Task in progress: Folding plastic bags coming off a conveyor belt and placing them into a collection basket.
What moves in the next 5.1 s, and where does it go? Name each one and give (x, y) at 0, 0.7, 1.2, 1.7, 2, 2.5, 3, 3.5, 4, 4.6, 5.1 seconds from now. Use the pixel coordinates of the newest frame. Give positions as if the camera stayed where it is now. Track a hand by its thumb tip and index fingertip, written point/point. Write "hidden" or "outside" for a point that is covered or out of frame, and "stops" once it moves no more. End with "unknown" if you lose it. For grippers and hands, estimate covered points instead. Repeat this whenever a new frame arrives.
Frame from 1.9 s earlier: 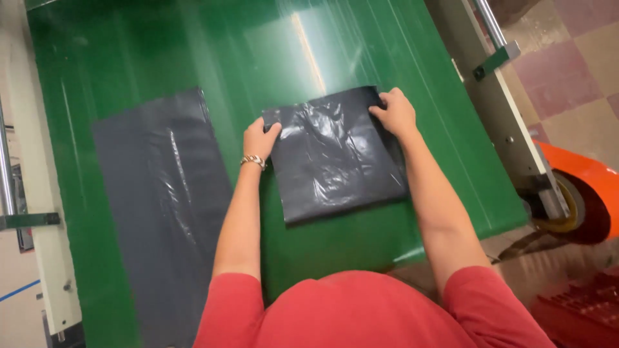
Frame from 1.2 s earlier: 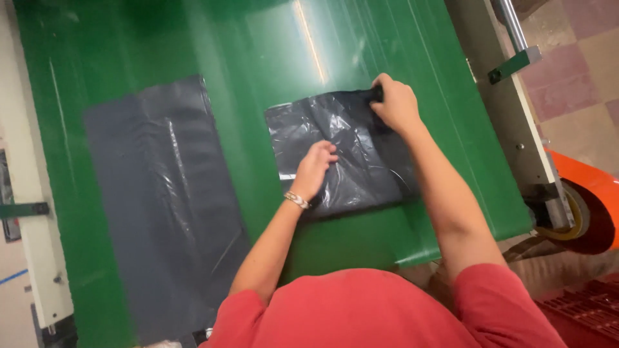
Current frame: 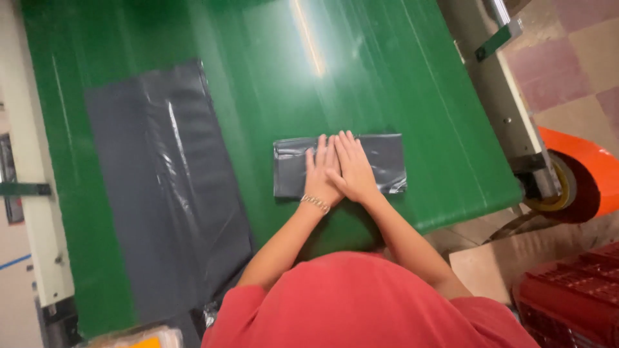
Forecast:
dark gray plastic bag: (339, 166) (340, 176) (359, 177) stops
dark gray plastic bag: (169, 191) (169, 191) (169, 191) (169, 191) (169, 191) (176, 206) (167, 213) (162, 205) (162, 197) (154, 205) (145, 205)
left hand: (350, 174)/(340, 145) (322, 225)/(311, 222) (322, 168)/(330, 168) (344, 162)/(328, 163) (315, 224)/(295, 201) (217, 261)/(214, 265) (240, 308)/(224, 273) (176, 285)/(180, 282) (179, 286)/(179, 278) (138, 296)/(143, 288) (108, 321)/(113, 310)
right hand: (325, 169)/(335, 138) (330, 222)/(318, 199) (366, 205)/(359, 197) (379, 205)/(380, 190) (336, 235)/(336, 215) (258, 263)/(249, 238) (256, 298)/(233, 260) (218, 288)/(217, 254) (218, 281)/(221, 251) (203, 267)/(209, 260) (236, 275)/(227, 260)

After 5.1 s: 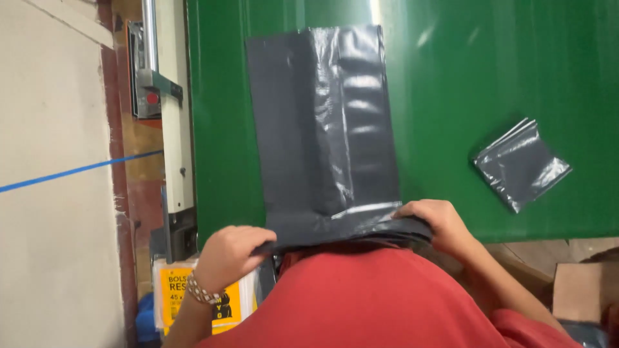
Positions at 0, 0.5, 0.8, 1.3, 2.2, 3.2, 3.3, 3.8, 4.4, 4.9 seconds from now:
dark gray plastic bag: (325, 140) (320, 97) (324, 99) (326, 116) (326, 141) (328, 153) (327, 152) (339, 183) (351, 169) (420, 185)
left hand: (269, 249)/(275, 240) (240, 58)/(254, 74) (268, 150)/(254, 140) (267, 166)/(258, 150) (256, 106)/(296, 109) (303, 177)/(284, 141) (293, 188)/(275, 149) (333, 222)/(324, 216) (326, 160)/(315, 161) (409, 191)/(398, 182)
right hand: (404, 235)/(396, 219) (374, 42)/(374, 45) (391, 124)/(401, 108) (391, 155)/(392, 137) (368, 104)/(366, 91) (351, 163)/(374, 125) (365, 158)/(392, 122) (323, 232)/(316, 222) (370, 184)/(366, 175) (418, 213)/(444, 185)

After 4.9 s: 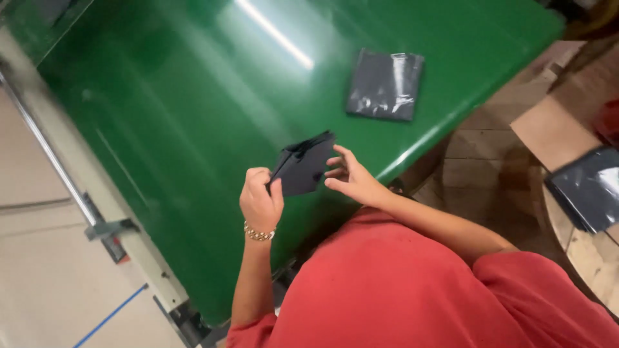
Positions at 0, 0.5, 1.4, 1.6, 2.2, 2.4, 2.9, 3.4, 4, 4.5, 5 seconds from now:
dark gray plastic bag: (303, 164) (391, 81) (388, 80) (404, 91) (499, 206) (566, 222) (610, 193) outside (616, 188) stops
dark gray plastic bag: hidden hidden hidden hidden hidden hidden hidden outside outside (350, 65) (343, 57)
left hand: (277, 178)/(269, 178) (359, 73)/(351, 78) (366, 82)/(344, 78) (383, 92)/(370, 83) (485, 187)/(485, 148) (524, 210)/(519, 204) (561, 186)/(549, 187) (569, 188)/(553, 179) (437, 202)/(438, 178) (401, 155)/(399, 157) (393, 147)/(392, 143)
right hand: (327, 183)/(334, 147) (405, 95)/(430, 61) (374, 119)/(376, 84) (393, 99)/(410, 45) (498, 210)/(507, 205) (583, 228)/(585, 231) outside (572, 177)/(598, 153) (512, 125)/(536, 100) (459, 86)/(489, 73) (451, 88)/(470, 80)

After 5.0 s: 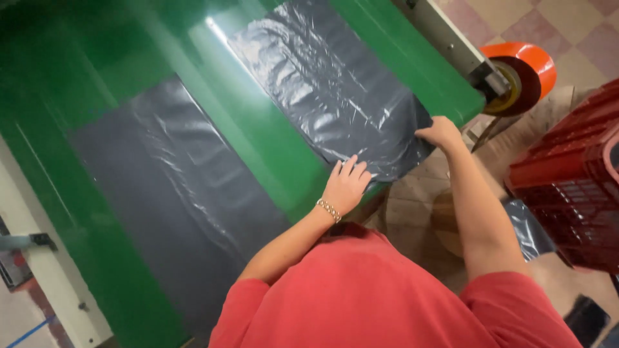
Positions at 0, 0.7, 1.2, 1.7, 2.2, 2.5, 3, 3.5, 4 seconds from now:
dark gray plastic bag: (331, 92) (331, 103) (311, 95) (321, 96) (315, 101) (311, 95) (314, 93) (326, 107) (330, 110)
left hand: (366, 179)/(365, 175) (289, 104)/(278, 102) (72, 232)/(51, 244) (48, 234)/(27, 251) (122, 168)/(97, 169) (334, 130)/(327, 107) (340, 114)/(327, 100) (243, 121)/(274, 114) (284, 139)/(258, 128)
right hand: (412, 134)/(426, 131) (400, 38)/(370, 70) (318, 61)/(344, 36) (325, 63)/(356, 33) (323, 62)/(342, 56) (321, 59)/(339, 44) (318, 49)/(320, 42) (370, 104)/(368, 96) (386, 109)/(376, 104)

